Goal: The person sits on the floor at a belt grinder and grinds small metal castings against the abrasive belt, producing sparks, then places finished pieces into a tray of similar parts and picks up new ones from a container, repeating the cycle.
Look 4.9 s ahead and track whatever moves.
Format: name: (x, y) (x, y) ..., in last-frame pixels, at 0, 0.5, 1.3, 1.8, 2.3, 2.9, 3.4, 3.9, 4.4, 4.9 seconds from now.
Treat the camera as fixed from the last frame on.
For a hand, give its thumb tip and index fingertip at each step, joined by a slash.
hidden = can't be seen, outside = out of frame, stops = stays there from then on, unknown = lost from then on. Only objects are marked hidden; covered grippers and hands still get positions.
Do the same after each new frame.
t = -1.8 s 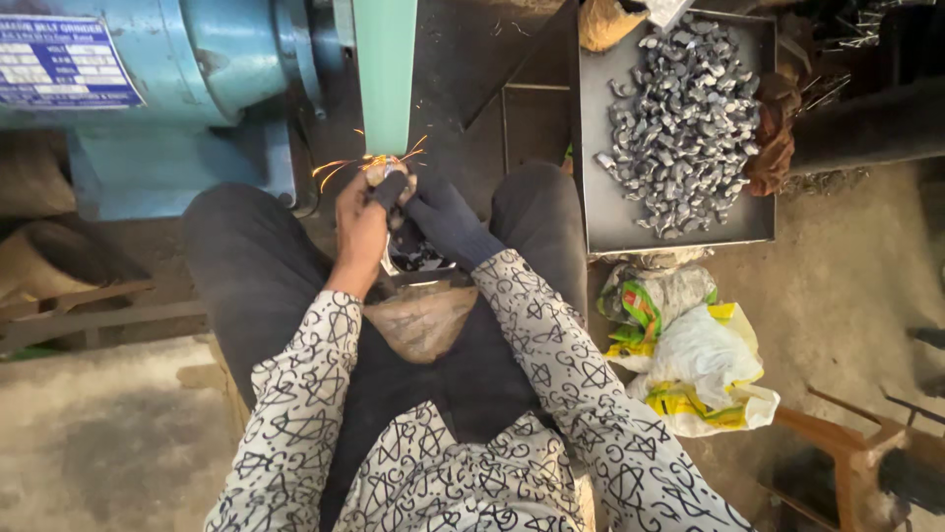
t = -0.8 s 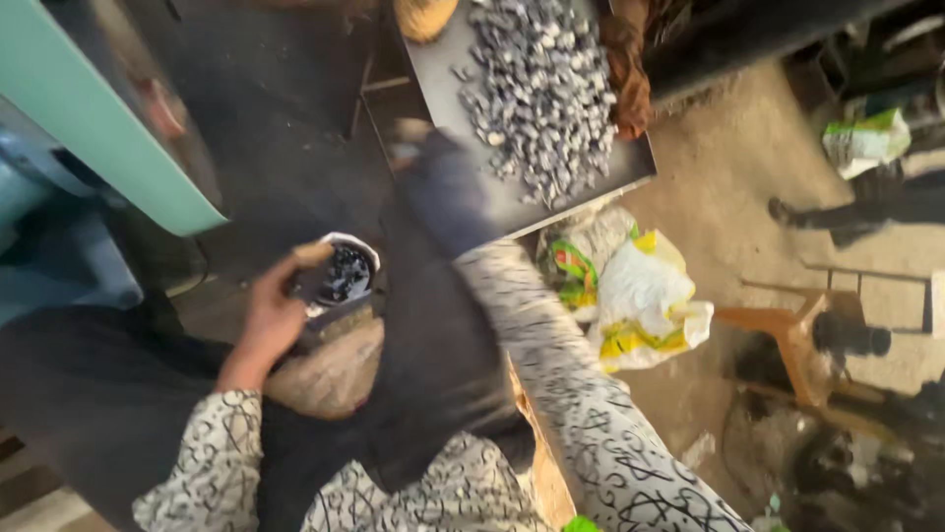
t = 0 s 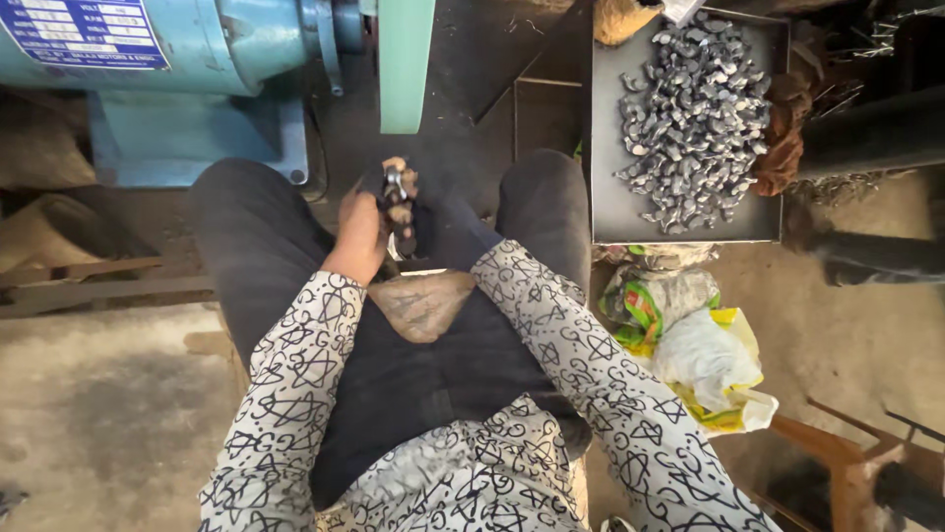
small metal casting: (394, 183) (407, 150) (421, 144) (421, 178) (427, 143) (399, 145) hidden hidden hidden hidden
small metal casting: hidden hidden hidden hidden hidden hidden hidden (485, 137) (395, 204) (407, 150)
left hand: (384, 172)/(399, 162) (395, 146)/(413, 143) (415, 172)/(421, 143) (401, 167)/(410, 159) (405, 168)/(418, 146) (400, 152)/(407, 147) (420, 230)/(417, 179) (412, 228)/(416, 185) (389, 175)/(400, 161) (394, 154)/(411, 144)
right hand: (409, 185)/(400, 190) (418, 154)/(412, 163) (427, 142)/(432, 151) (420, 185)/(426, 171) (440, 140)/(436, 143) (408, 172)/(405, 181) (581, 97)/(581, 82) (532, 110)/(515, 114) (405, 193)/(396, 202) (414, 154)/(407, 165)

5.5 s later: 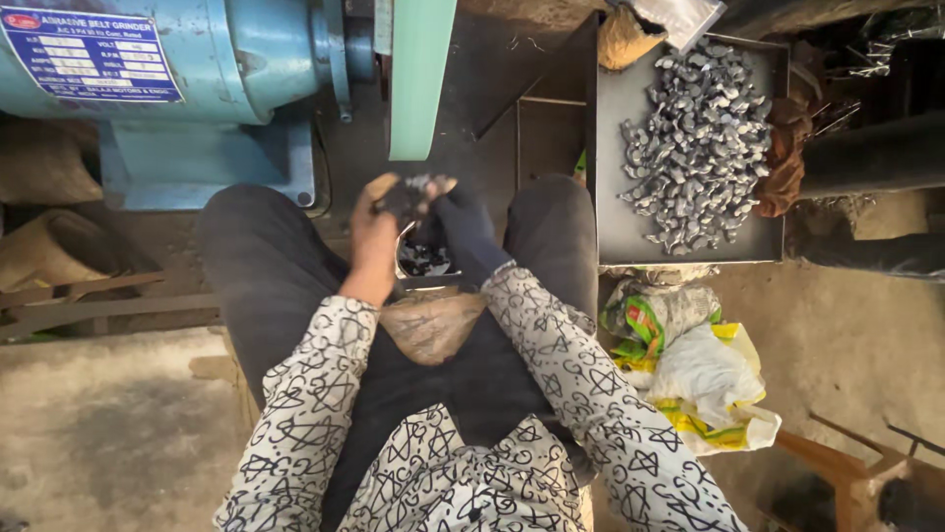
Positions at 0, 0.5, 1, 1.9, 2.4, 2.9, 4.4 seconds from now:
small metal casting: hidden hidden hidden hidden hidden (404, 225) (430, 165)
left hand: (399, 207)/(400, 175) (430, 196)/(427, 173) (403, 191)/(413, 174) (418, 184)/(421, 171) (496, 308)/(502, 252) (393, 206)/(398, 189) (429, 200)/(426, 168)
right hand: (433, 186)/(427, 187) (442, 187)/(433, 199) (432, 169)/(437, 166) (421, 192)/(417, 194) (623, 111)/(631, 105) (408, 228)/(398, 233) (444, 164)/(434, 170)

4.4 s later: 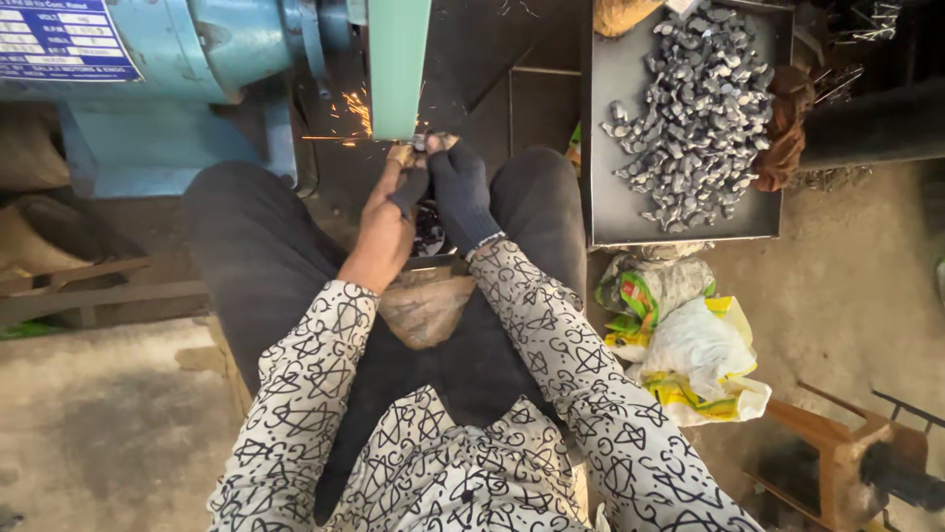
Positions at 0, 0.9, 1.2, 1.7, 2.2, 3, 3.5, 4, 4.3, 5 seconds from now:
small metal casting: (418, 143) (419, 146) (395, 145) hidden hidden hidden hidden hidden hidden hidden
small metal casting: hidden hidden hidden hidden (434, 171) (401, 153) (402, 198) (413, 155) (407, 183) (403, 157)
left hand: (417, 181)/(414, 146) (401, 169)/(411, 144) (393, 168)/(399, 148) (409, 228)/(416, 174) (408, 190)/(415, 171) (384, 155)/(400, 148) (383, 179)/(394, 165) (405, 170)/(410, 150) (386, 170)/(396, 160) (405, 166)/(408, 154)
right hand: (433, 142)/(423, 147) (432, 146)/(425, 149) (406, 174)/(403, 184) (523, 136)/(520, 112) (454, 171)/(458, 145) (408, 154)/(401, 160) (405, 197)/(400, 189) (423, 157)/(418, 170) (406, 192)/(408, 171) (415, 187)/(416, 188)

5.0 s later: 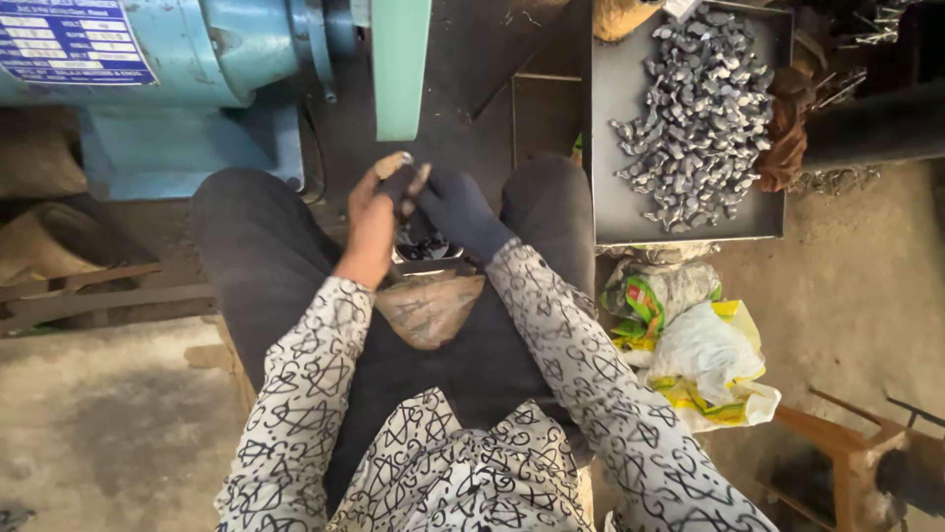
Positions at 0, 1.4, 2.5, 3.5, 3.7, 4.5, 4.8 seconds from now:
small metal casting: hidden (389, 211) (404, 178) (417, 144) (414, 155) hidden hidden
left hand: (408, 168)/(411, 156) (379, 181)/(386, 173) (377, 177)/(381, 159) (398, 172)/(408, 148) (397, 169)/(412, 150) (427, 242)/(418, 190) (428, 246)/(442, 217)
right hand: (418, 189)/(419, 190) (408, 209)/(397, 212) (416, 175)/(409, 184) (425, 135)/(420, 141) (427, 167)/(422, 161) (578, 133)/(592, 118) (595, 120)/(605, 104)

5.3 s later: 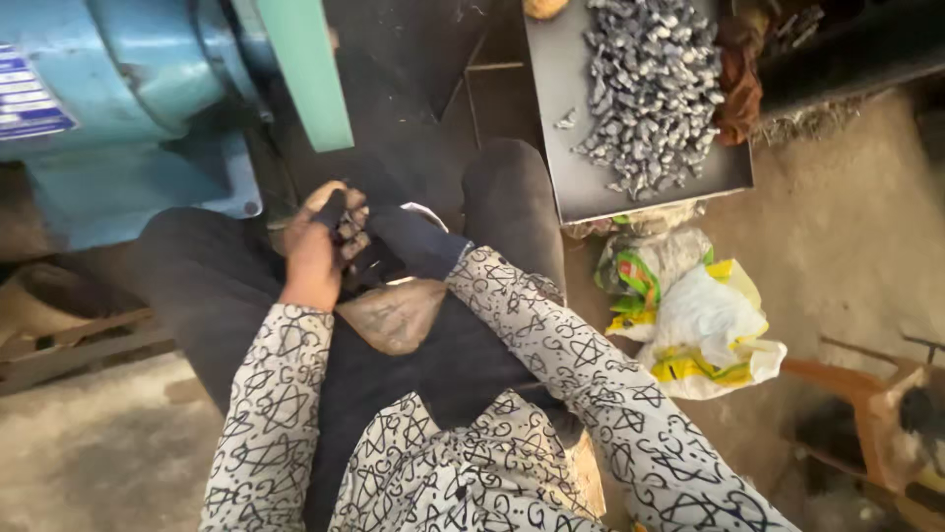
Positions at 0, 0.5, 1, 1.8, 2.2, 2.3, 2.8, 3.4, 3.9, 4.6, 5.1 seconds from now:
small metal casting: (350, 223) (358, 164) (359, 200) (369, 196) (368, 148) (363, 151) (345, 162) hidden hidden hidden hidden
small metal casting: (565, 118) (565, 118) (565, 118) (565, 118) (565, 118) (565, 118) (565, 118) (466, 157) (368, 195) (346, 203) (348, 160)
left hand: (339, 196)/(343, 187) (338, 163)/(368, 160) (341, 188)/(354, 179) (344, 181)/(357, 172) (351, 177)/(364, 155) (351, 184)/(359, 165) (349, 175)/(349, 162) (396, 260)/(404, 215) (336, 200)/(335, 180) (334, 189)/(336, 179) (349, 185)/(354, 157)
right hand: (362, 218)/(353, 222) (365, 156)/(349, 167) (360, 201)/(361, 196) (363, 200)/(369, 180) (378, 140)/(372, 145) (382, 177)/(379, 173) (362, 195)/(355, 191) (564, 121)/(558, 100) (364, 219)/(371, 180) (357, 195)/(348, 207) (367, 162)/(367, 176)

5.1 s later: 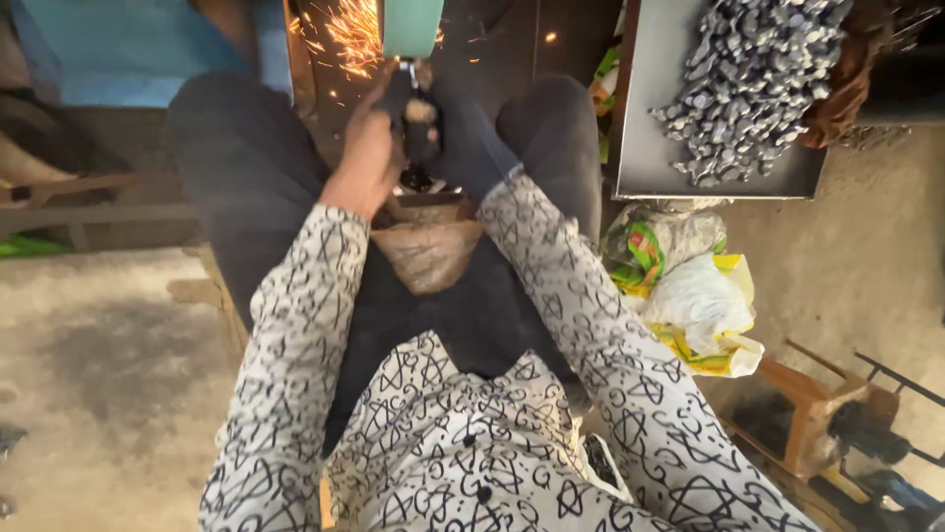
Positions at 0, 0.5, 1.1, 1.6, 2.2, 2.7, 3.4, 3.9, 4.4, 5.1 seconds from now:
small metal casting: (412, 71) (421, 103) (432, 67) (428, 72) (415, 63) hidden hidden hidden hidden hidden
small metal casting: hidden hidden hidden hidden hidden hidden (402, 130) (401, 112) (412, 77) (433, 64)
left hand: (399, 98)/(410, 64) (393, 111)/(405, 89) (423, 100)/(424, 66) (397, 89)/(412, 78) (411, 78)/(423, 73) (420, 168)/(427, 109) (391, 110)/(385, 82) (386, 103)/(402, 98) (399, 80)/(417, 72) (422, 100)/(434, 67)
right hand: (422, 74)/(420, 91) (411, 125)/(417, 98) (438, 73)/(429, 79) (432, 75)/(431, 66) (418, 100)/(414, 113) (616, 92)/(632, 59) (407, 143)/(397, 146) (414, 117)/(402, 121) (427, 89)/(414, 100) (444, 59)/(437, 64)

